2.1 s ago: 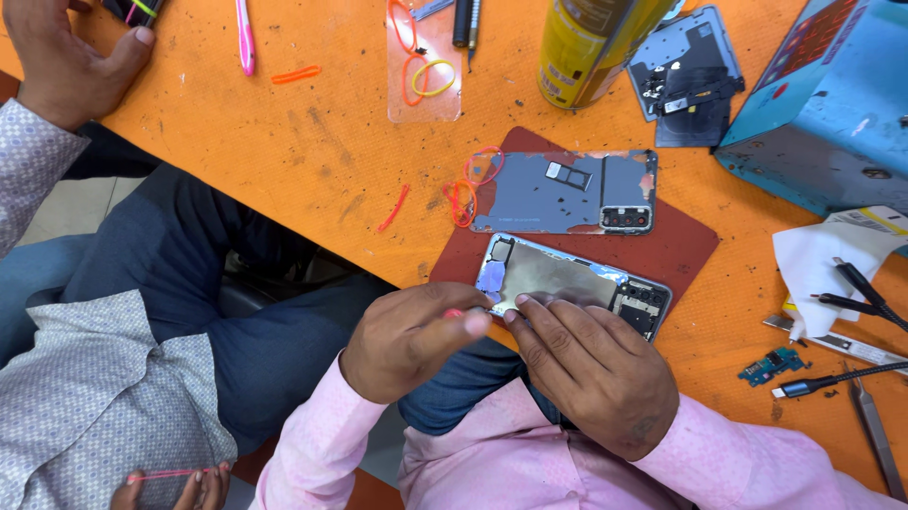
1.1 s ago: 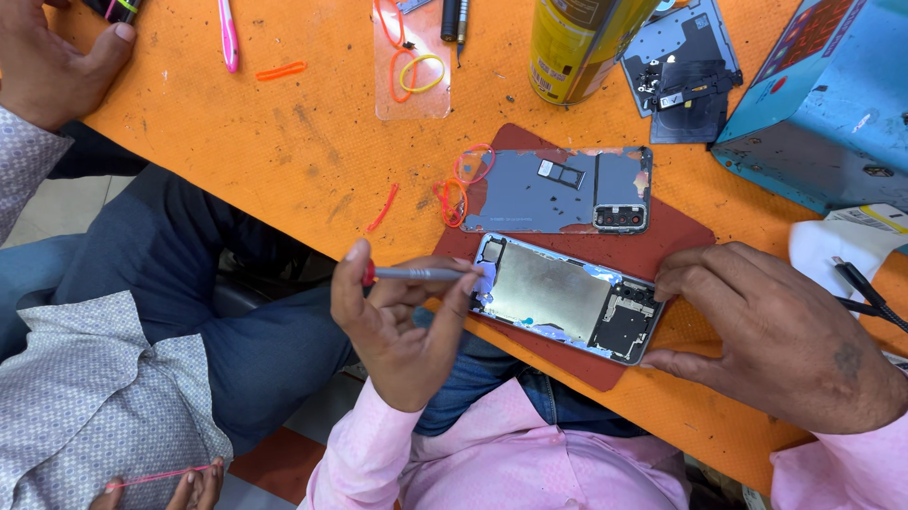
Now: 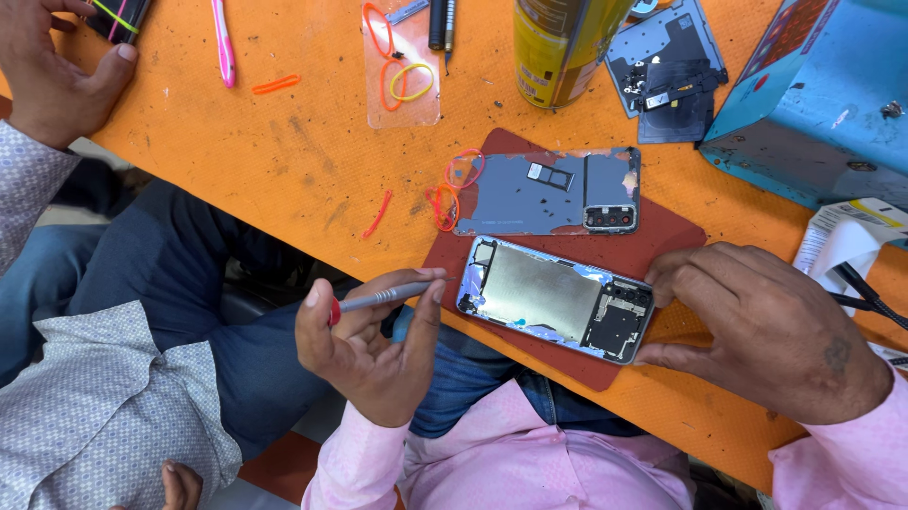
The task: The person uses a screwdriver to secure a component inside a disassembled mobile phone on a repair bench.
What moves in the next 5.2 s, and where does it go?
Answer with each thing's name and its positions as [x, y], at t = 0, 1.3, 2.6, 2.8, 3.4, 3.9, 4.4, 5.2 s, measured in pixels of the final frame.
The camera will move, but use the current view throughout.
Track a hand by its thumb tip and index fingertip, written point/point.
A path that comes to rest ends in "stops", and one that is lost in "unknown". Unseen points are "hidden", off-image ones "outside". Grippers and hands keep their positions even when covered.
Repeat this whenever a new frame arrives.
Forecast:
grey precision screwdriver with red cap: [380, 297] [508, 265] [489, 347] [491, 350] [573, 392] [571, 404] [561, 377] [574, 400]
left hand: [437, 287]/[336, 284] [541, 278]/[465, 238] [535, 361]/[451, 320] [535, 361]/[451, 326] [594, 418]/[611, 420] [588, 419]/[607, 424] [587, 403]/[604, 403] [604, 414]/[629, 432]
right hand: [652, 364]/[670, 298] [630, 371]/[644, 299] [625, 373]/[640, 290] stops

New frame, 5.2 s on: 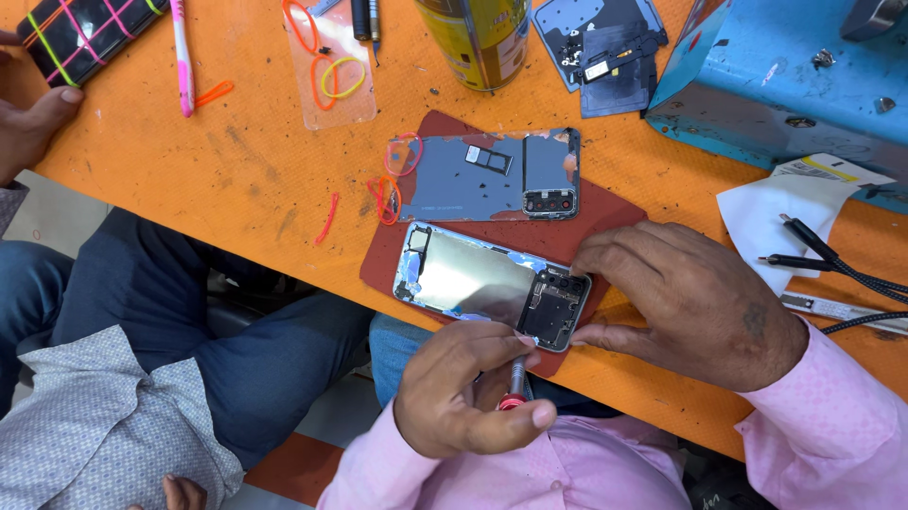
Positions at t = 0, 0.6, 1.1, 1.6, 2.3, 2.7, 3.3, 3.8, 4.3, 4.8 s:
grey precision screwdriver with red cap: [516, 381] [455, 254] [475, 210] [440, 273] [462, 283] [464, 283] [461, 284] stops
left hand: [553, 393]/[561, 409] [496, 266]/[420, 230] [505, 220]/[441, 185] [491, 293]/[381, 231] [503, 309]/[409, 238] [505, 307]/[413, 239] [503, 310]/[410, 243] [502, 311]/[412, 248] [502, 314]/[414, 256] [503, 313]/[415, 254]
right hand: [582, 350]/[583, 267] [581, 352]/[584, 265] [581, 354]/[586, 268] [579, 353]/[583, 269] [578, 354]/[582, 269] [576, 354]/[583, 268] [576, 358]/[572, 278] [562, 369]/[549, 298] [561, 355]/[548, 290] [562, 353]/[547, 286]

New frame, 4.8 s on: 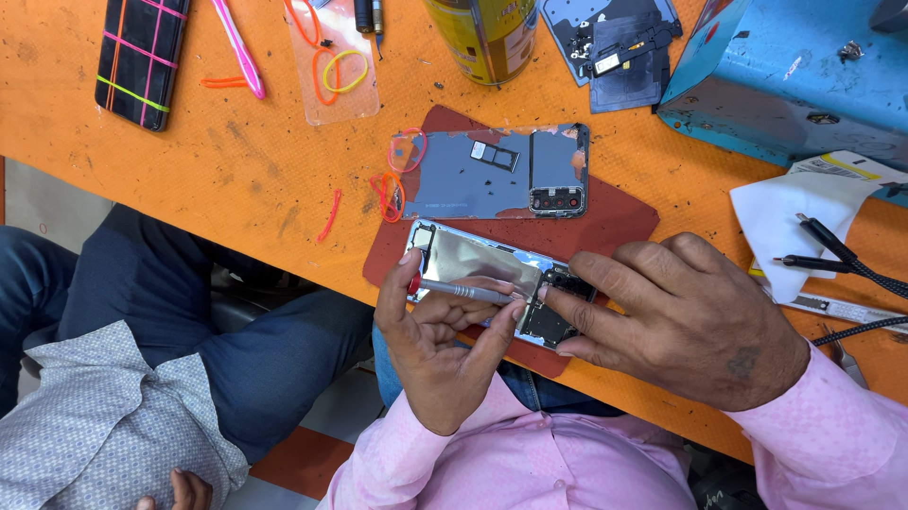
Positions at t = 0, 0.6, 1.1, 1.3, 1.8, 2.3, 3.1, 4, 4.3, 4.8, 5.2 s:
grey precision screwdriver with red cap: [465, 292] [485, 312] [531, 353] [528, 351] [537, 349] [525, 340] [530, 332] [527, 340] [514, 333] [411, 201] [421, 191]
left hand: [508, 313]/[416, 255] [526, 316]/[472, 291] [550, 371]/[563, 369] [560, 376]/[567, 367] [559, 373]/[570, 368] [560, 355]/[571, 352] [559, 349]/[565, 348] [548, 353]/[555, 355] [527, 335]/[527, 328] [460, 214]/[351, 181] [466, 201]/[363, 167]
right hand: [570, 356]/[554, 287] [569, 355]/[554, 289] [571, 357]/[551, 292] [572, 355]/[553, 293] [577, 354]/[549, 297] [572, 350]/[551, 292] [572, 352]/[552, 293] [573, 352]/[554, 294] [571, 355]/[554, 296] [569, 344]/[569, 290] [580, 332]/[594, 261]

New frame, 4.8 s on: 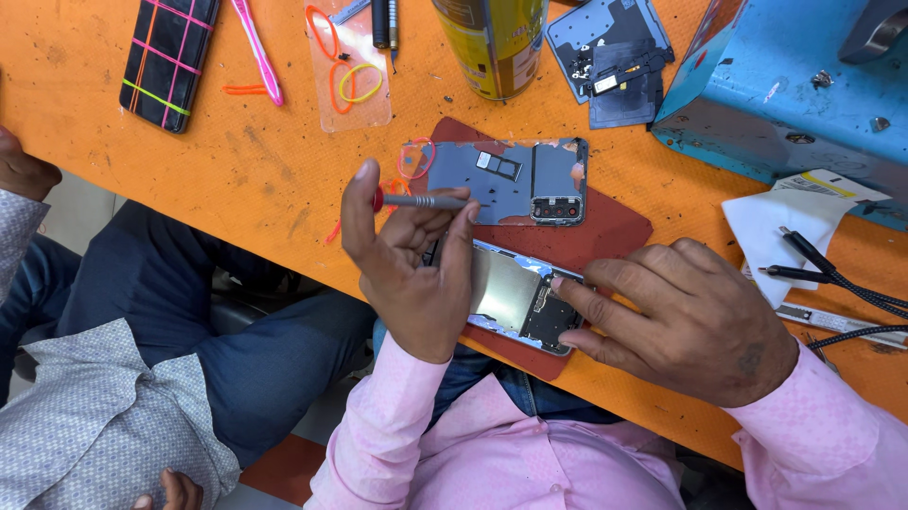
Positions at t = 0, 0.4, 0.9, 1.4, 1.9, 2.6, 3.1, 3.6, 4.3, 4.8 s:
grey precision screwdriver with red cap: [424, 201] [434, 193] [452, 265] [531, 329] [544, 334] [599, 358] [576, 336] [592, 342] [585, 335] [596, 356]
left hand: [469, 216]/[371, 180] [475, 204]/[383, 167] [504, 276]/[404, 239] [563, 328]/[502, 319] [573, 329]/[536, 329] [608, 386]/[633, 375] [610, 347]/[624, 339] [606, 368]/[640, 363] [604, 363]/[634, 351] [627, 352]/[653, 377]
right hand: [569, 342]/[571, 290] [580, 330]/[594, 263] [594, 351]/[594, 255] [591, 351]/[598, 262] [593, 351]/[597, 262] [604, 342]/[600, 269] [593, 343]/[601, 267] [595, 337]/[598, 269] [594, 333]/[599, 267] [600, 350]/[597, 265]

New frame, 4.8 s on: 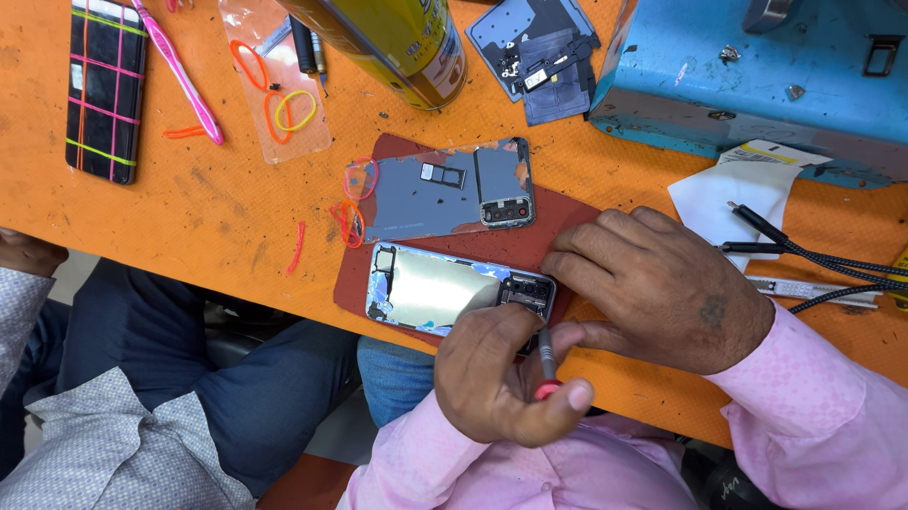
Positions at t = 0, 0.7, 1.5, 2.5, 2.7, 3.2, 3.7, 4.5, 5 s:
grey precision screwdriver with red cap: [546, 361] [541, 348] [398, 204] [516, 302] [518, 297] [529, 294] [534, 310] [558, 318] [529, 302]
left hand: [584, 350]/[591, 381] [551, 358]/[575, 368] [440, 206]/[340, 182] [549, 297]/[489, 295] [551, 296]/[491, 287] [562, 295]/[514, 281] [564, 315]/[556, 310] [553, 340]/[582, 326] [580, 320]/[580, 292]
right hand: [564, 348]/[550, 265] [557, 344]/[550, 267] [556, 352]/[555, 272] [560, 347]/[560, 265] [560, 347]/[559, 265] [559, 346]/[558, 265] [561, 344]/[560, 267] [567, 330]/[563, 273] [564, 337]/[563, 269]

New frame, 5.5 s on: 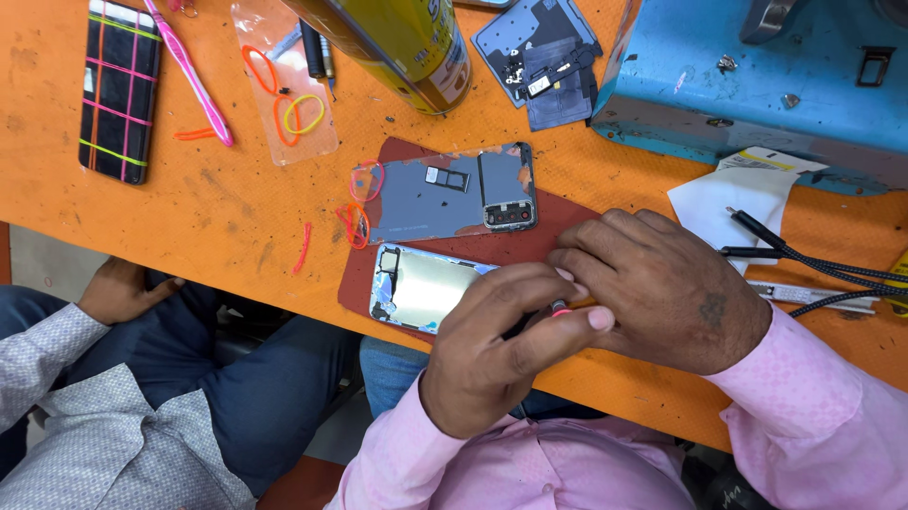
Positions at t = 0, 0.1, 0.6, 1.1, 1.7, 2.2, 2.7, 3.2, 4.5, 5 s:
grey precision screwdriver with red cap: [559, 307] [557, 305] [459, 251] [375, 204] [380, 251] [462, 322] [473, 329] [478, 335] [537, 392] [543, 392]
left hand: [571, 333]/[598, 314] [566, 333]/[602, 319] [538, 307]/[529, 275] [420, 210]/[318, 183] [443, 261]/[324, 228] [513, 340]/[420, 286] [520, 343]/[430, 298] [521, 343]/[439, 308] [554, 395]/[568, 411] [550, 403]/[570, 422]
right hand: [575, 329]/[561, 264] [581, 326]/[561, 267] [560, 343]/[558, 266] [556, 351]/[554, 266] [555, 350]/[553, 265] [557, 349]/[554, 265] [555, 348]/[555, 266] [556, 347]/[556, 265] stops

